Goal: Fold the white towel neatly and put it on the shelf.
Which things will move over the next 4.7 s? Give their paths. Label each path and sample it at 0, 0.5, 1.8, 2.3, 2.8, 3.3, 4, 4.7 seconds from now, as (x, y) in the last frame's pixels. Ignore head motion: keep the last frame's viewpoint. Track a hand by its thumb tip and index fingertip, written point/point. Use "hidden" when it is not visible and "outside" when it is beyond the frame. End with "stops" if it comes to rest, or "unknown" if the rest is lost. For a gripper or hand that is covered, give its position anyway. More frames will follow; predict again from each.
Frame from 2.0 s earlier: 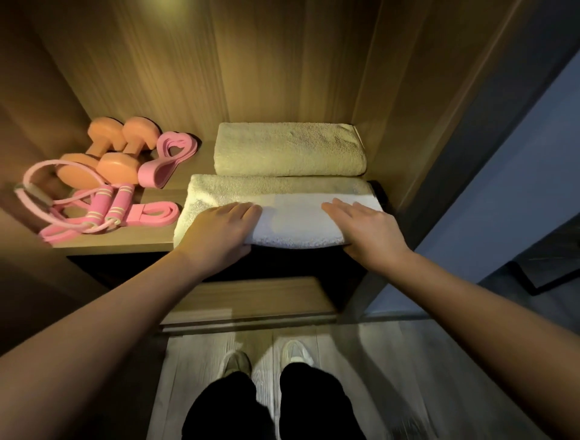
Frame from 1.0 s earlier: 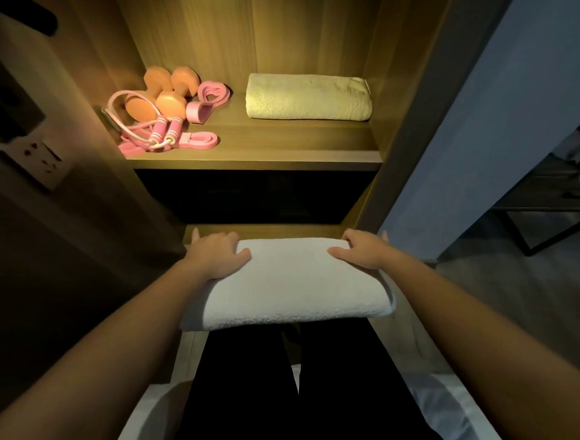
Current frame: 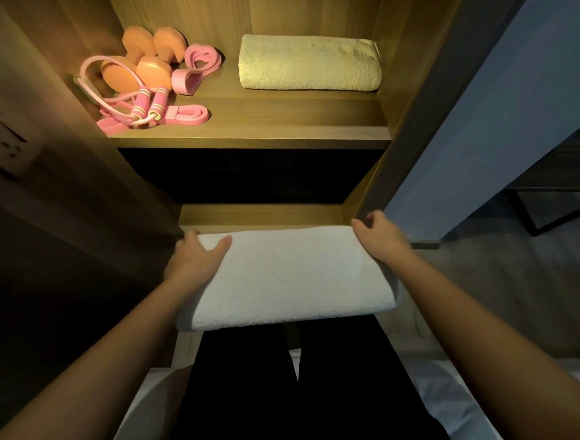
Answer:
white folded towel: (288, 277) (291, 242) (310, 94) (312, 97) (311, 92) (311, 96) (313, 101) (311, 93)
left hand: (227, 237)/(197, 233) (212, 221)/(215, 229) (294, 102)/(287, 82) (297, 103)/(286, 84) (290, 99)/(282, 78) (306, 88)/(304, 70) (268, 82)/(240, 71) (300, 97)/(288, 78)
right hand: (353, 220)/(365, 221) (373, 214)/(369, 225) (319, 102)/(322, 82) (351, 92)/(372, 77) (349, 100)/(363, 81) (318, 89)/(318, 71) (345, 90)/(370, 76) (332, 99)/(343, 80)

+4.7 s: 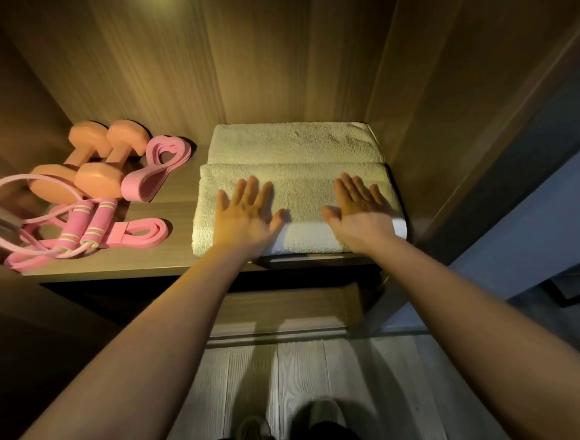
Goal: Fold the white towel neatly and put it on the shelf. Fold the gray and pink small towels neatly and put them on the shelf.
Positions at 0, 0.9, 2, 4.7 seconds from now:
left hand: (284, 210)/(268, 180) (246, 224)/(232, 188) outside outside
right hand: (325, 206)/(337, 178) (342, 239)/(342, 204) outside outside

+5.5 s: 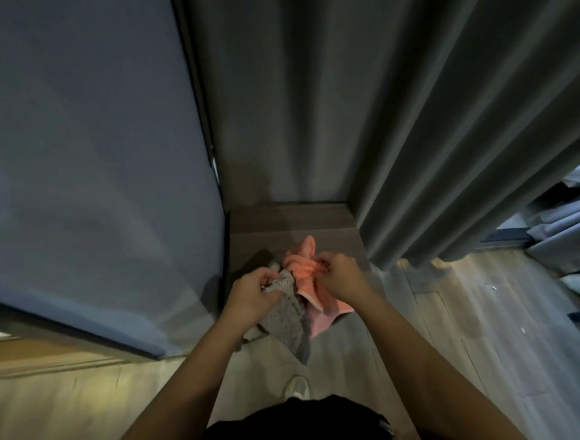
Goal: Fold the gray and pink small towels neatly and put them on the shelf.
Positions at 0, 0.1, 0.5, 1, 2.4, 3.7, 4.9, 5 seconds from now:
gray waffle-textured small towel: (279, 304) (252, 323) outside outside outside outside outside outside
gray fluffy small towel: (274, 325) (255, 346) outside outside hidden outside outside outside
pink small towel: (314, 286) (294, 301) (134, 390) outside outside outside outside outside
left hand: (279, 292)/(280, 278) (258, 308)/(259, 293) (106, 389)/(101, 370) outside outside outside outside outside
right hand: (318, 269)/(309, 260) (300, 282)/(291, 269) (151, 355)/(144, 343) outside outside outside outside outside

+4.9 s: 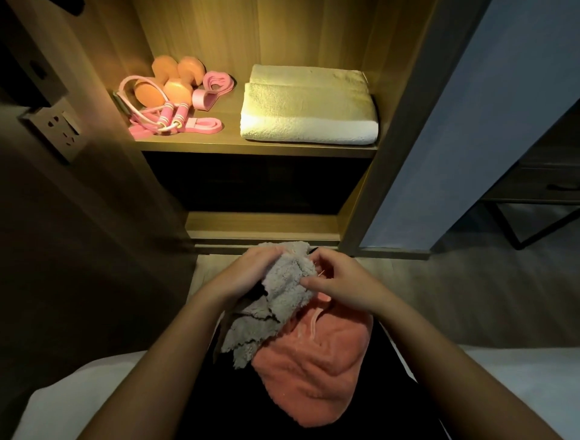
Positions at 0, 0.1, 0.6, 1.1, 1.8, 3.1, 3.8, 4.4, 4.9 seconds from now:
gray waffle-textured small towel: (287, 275) (288, 273) (275, 226) (293, 191) (312, 156) (305, 133) (303, 133) (306, 138) (306, 133)
gray fluffy small towel: (249, 327) (247, 325) (283, 319) stops
left hand: (284, 246)/(296, 259) (280, 246)/(293, 257) (269, 191)/(284, 184) (276, 136)/(292, 148) (282, 87)/(284, 88) (284, 107)/(281, 86) (295, 109)/(292, 80) (268, 106)/(256, 88) (252, 161)/(245, 161)
right hand: (297, 281)/(306, 268) (303, 280)/(305, 273) (338, 263)/(321, 275) (328, 165)/(333, 158) (355, 157)/(360, 161) (333, 102)/(337, 83) (318, 110)/(320, 90) (343, 116)/(358, 105) (356, 159)/(360, 151)

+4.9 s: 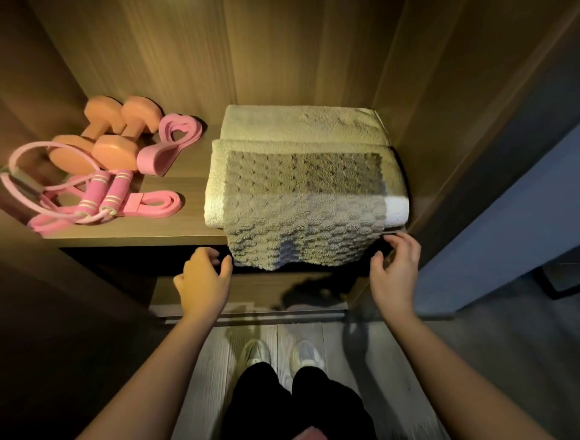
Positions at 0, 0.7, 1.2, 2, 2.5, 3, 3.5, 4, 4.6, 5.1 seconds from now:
gray waffle-textured small towel: (304, 209) (305, 211) (306, 232) (307, 200) (300, 190) (300, 190) (304, 174) (303, 184) (297, 181) (299, 183)
left hand: (227, 255)/(216, 254) (240, 268)/(239, 273) (224, 299)/(216, 275) (223, 172)/(224, 190) (232, 152)/(229, 162) (236, 158)/(232, 155) (217, 126)/(217, 136) (225, 140)/(223, 142) (317, 168)/(313, 121) (292, 169)/(278, 140)
right hand: (380, 251)/(384, 236) (360, 268)/(366, 272) (389, 291)/(396, 270) (394, 177)/(389, 184) (373, 155)/(376, 166) (370, 158)/(369, 159) (391, 146)/(386, 146) (386, 142)/(383, 154) (381, 155)/(381, 151) (372, 152)/(378, 154)

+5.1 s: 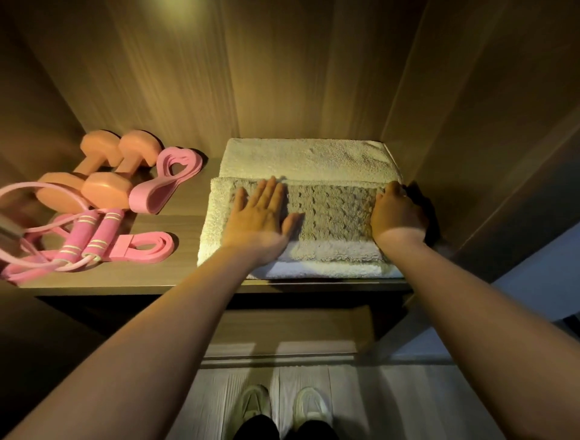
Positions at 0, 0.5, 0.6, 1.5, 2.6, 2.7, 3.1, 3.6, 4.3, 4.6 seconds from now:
gray waffle-textured small towel: (304, 222) (302, 222) (307, 222) (309, 224) (315, 224) (316, 225) (313, 223) (306, 220) (269, 212) (271, 212)
left hand: (296, 212)/(281, 179) (273, 211)/(258, 181) (274, 210)/(258, 181) (274, 211)/(259, 180) (293, 218)/(276, 185) (294, 218)/(276, 186) (293, 217)/(276, 185) (294, 226)/(297, 189) (218, 235)/(217, 242) (231, 240)/(231, 240)
right hand: (384, 192)/(390, 192) (312, 191)/(316, 158) (290, 211)/(289, 183) (361, 215)/(376, 187) (406, 231)/(409, 217) (421, 251)/(425, 233) (397, 249)/(387, 257) (352, 204)/(356, 207) (251, 246)/(247, 226) (260, 236)/(251, 218)

